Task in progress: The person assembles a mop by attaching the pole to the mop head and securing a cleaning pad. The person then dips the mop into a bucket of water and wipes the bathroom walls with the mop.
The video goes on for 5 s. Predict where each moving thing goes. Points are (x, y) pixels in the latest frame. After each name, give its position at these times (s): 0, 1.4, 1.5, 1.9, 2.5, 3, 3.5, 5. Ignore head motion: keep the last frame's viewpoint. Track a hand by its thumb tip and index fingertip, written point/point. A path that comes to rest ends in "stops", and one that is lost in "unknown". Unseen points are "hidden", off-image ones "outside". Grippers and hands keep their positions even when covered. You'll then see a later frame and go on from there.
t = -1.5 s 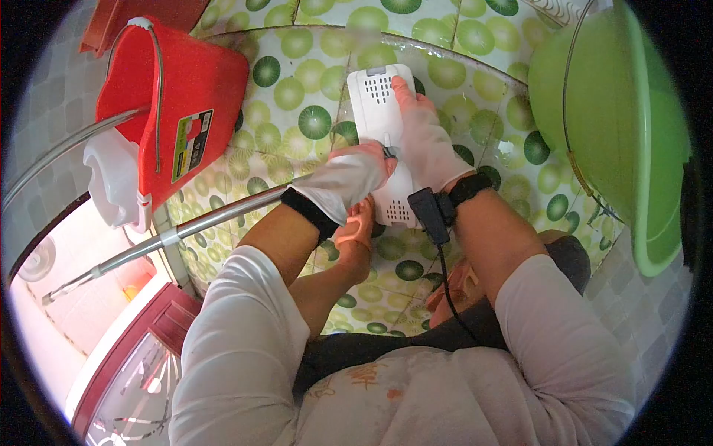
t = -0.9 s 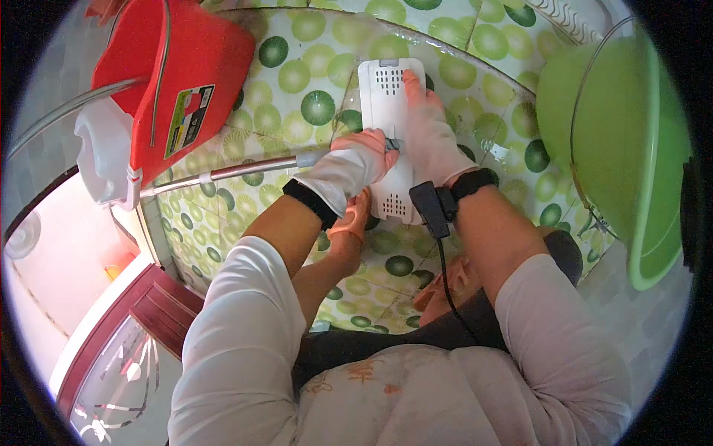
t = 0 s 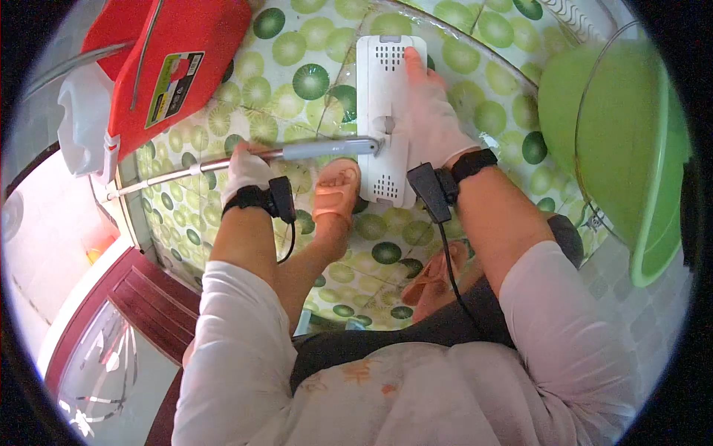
metal mop pole with grey end: (195, 169) (132, 179) (129, 186) (125, 196) (130, 217) (25, 191) (506, 165) (637, 320)
white flat mop head: (388, 120) (389, 105) stops
left hand: (250, 148)/(250, 147) (210, 111)/(211, 131) (208, 113)/(204, 132) (202, 122)/(208, 136) (128, 179)/(167, 156) (85, 72)/(113, 137) unknown
right hand: (406, 57)/(408, 66) (389, 116)/(378, 118) (388, 116)/(376, 120) (383, 112)/(370, 119) (390, 101)/(375, 108) (403, 125)/(381, 145) (442, 87)/(432, 98) unknown

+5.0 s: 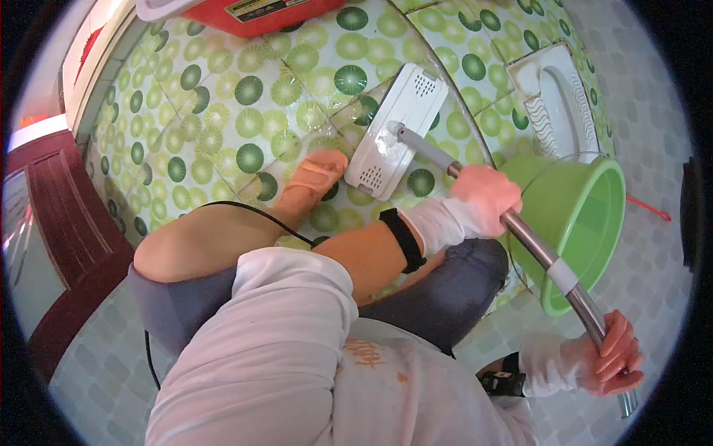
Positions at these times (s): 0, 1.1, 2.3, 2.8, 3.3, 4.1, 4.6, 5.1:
metal mop pole with grey end: (560, 275) (612, 281) (602, 286) (593, 242) (593, 221) (594, 210) (592, 217) (580, 235)
left hand: (501, 217)/(502, 212) (421, 155)/(414, 141) (407, 160)/(417, 152) (397, 155)/(396, 150) (393, 136)/(390, 136) (395, 134)/(393, 135) (396, 135)/(397, 125) (391, 132)/(395, 126)
right hand: (638, 370)/(623, 367) (663, 319)/(653, 329) (668, 320)/(655, 334) (674, 281)/(663, 291) (675, 260)/(666, 267) (675, 243)/(668, 244) (674, 260)/(667, 260) (660, 290)/(652, 287)

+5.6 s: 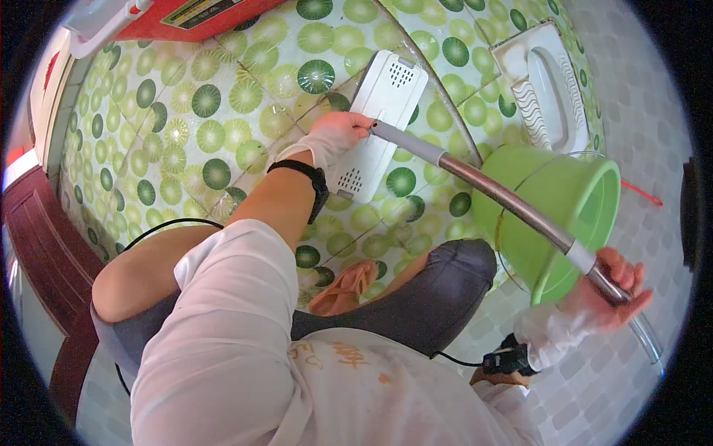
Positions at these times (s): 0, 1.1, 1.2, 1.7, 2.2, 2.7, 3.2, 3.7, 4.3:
metal mop pole with grey end: (580, 256) (583, 132) (588, 122) (568, 255) (504, 324) (495, 317) (492, 320) (446, 308) (412, 309)
left hand: (366, 131)/(368, 123) (369, 132)/(370, 125) (369, 133)/(370, 125) (370, 134)/(371, 128) (372, 130)/(372, 127) (376, 128)/(374, 129) (376, 128)/(375, 127) (376, 132)/(373, 133) (381, 123)/(379, 124)
right hand: (650, 293)/(637, 278) (648, 116)/(620, 108) (645, 104)/(617, 95) (612, 277)/(589, 230) (516, 343)/(505, 301) (518, 317)/(498, 280) (459, 330)/(442, 310) (406, 207)/(416, 206) (394, 209)/(398, 216)

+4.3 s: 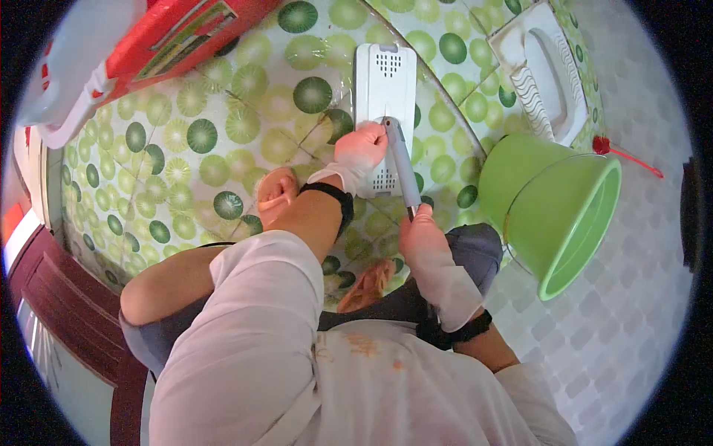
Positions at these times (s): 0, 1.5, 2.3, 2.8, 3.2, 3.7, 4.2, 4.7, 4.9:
metal mop pole with grey end: (435, 310) (477, 330) (465, 306) (449, 299) (459, 314) (456, 221) (455, 200) (596, 264) (597, 250)
left hand: (387, 136)/(384, 135) (421, 137)/(424, 116) (438, 71)/(464, 118) (413, 79)/(428, 106) (398, 87)/(396, 109) (363, 127)/(367, 113) (359, 124)/(362, 109) (371, 133)/(372, 108) (375, 126)/(374, 106)
right hand: (408, 216)/(412, 221) (463, 244)/(451, 245) (467, 233)/(439, 244) (439, 232)/(421, 234) (433, 227)/(432, 237) (444, 215)/(460, 212) (451, 198)/(463, 195) (481, 171)/(475, 163) (476, 163)/(471, 158)

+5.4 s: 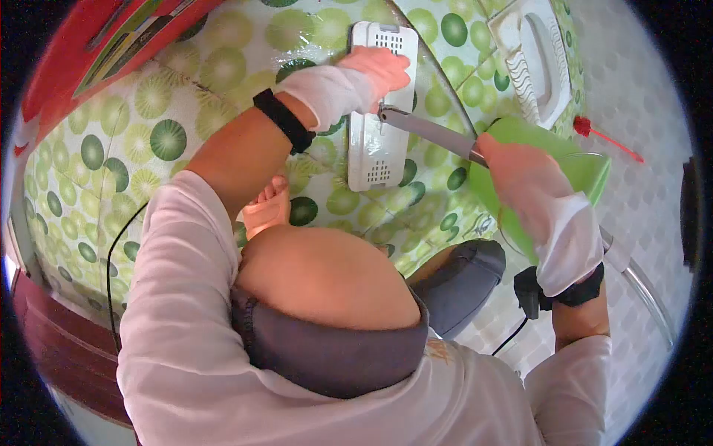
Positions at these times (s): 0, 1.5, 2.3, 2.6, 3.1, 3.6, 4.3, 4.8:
metal mop pole with grey end: (614, 252) (478, 191) (475, 216) (464, 217) (472, 215) (563, 278) (583, 257) (551, 242)
white flat mop head: (381, 109) (394, 121) (389, 129) (395, 133) (386, 131) (388, 134) stops
left hand: (374, 95)/(395, 77) (390, 53)/(363, 67) (372, 74)/(351, 78) (388, 67)/(351, 77) (369, 86)/(360, 82) (378, 69)/(363, 88) (385, 72)/(364, 89) (397, 78)/(369, 86)
right hand: (500, 163)/(493, 153) (500, 204)/(498, 203) (491, 224)/(486, 224) (335, 211)/(334, 205) (479, 224)/(478, 218) (501, 218)/(498, 219) (507, 218)/(497, 200) (443, 184)/(422, 147)

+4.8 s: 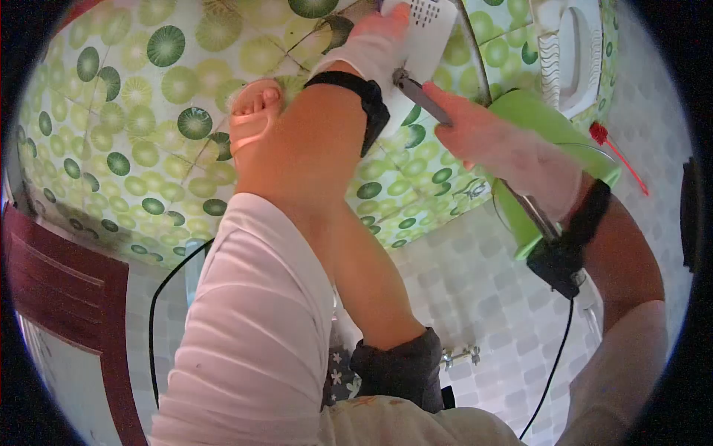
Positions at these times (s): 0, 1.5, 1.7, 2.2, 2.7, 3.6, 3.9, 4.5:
metal mop pole with grey end: (543, 223) (410, 86) (410, 87) (405, 90) (529, 297) (409, 147) (409, 140) (481, 222)
white flat mop head: (403, 67) (400, 63) (397, 63) (404, 67) (387, 61) (378, 62) stops
left hand: (419, 15)/(388, 18) (393, 2)/(373, 24) (392, 4)/(375, 26) (390, 5)/(372, 30) outside/(356, 14) (411, 120)/(401, 133) (413, 107)/(403, 137) (341, 40)/(336, 51)
right hand: (444, 127)/(431, 86) (448, 100)/(401, 63) (442, 99)/(401, 63) (423, 96)/(402, 87) (391, 94)/(396, 82) (411, 160)/(420, 145) (415, 156)/(423, 140) (400, 118)/(409, 108)

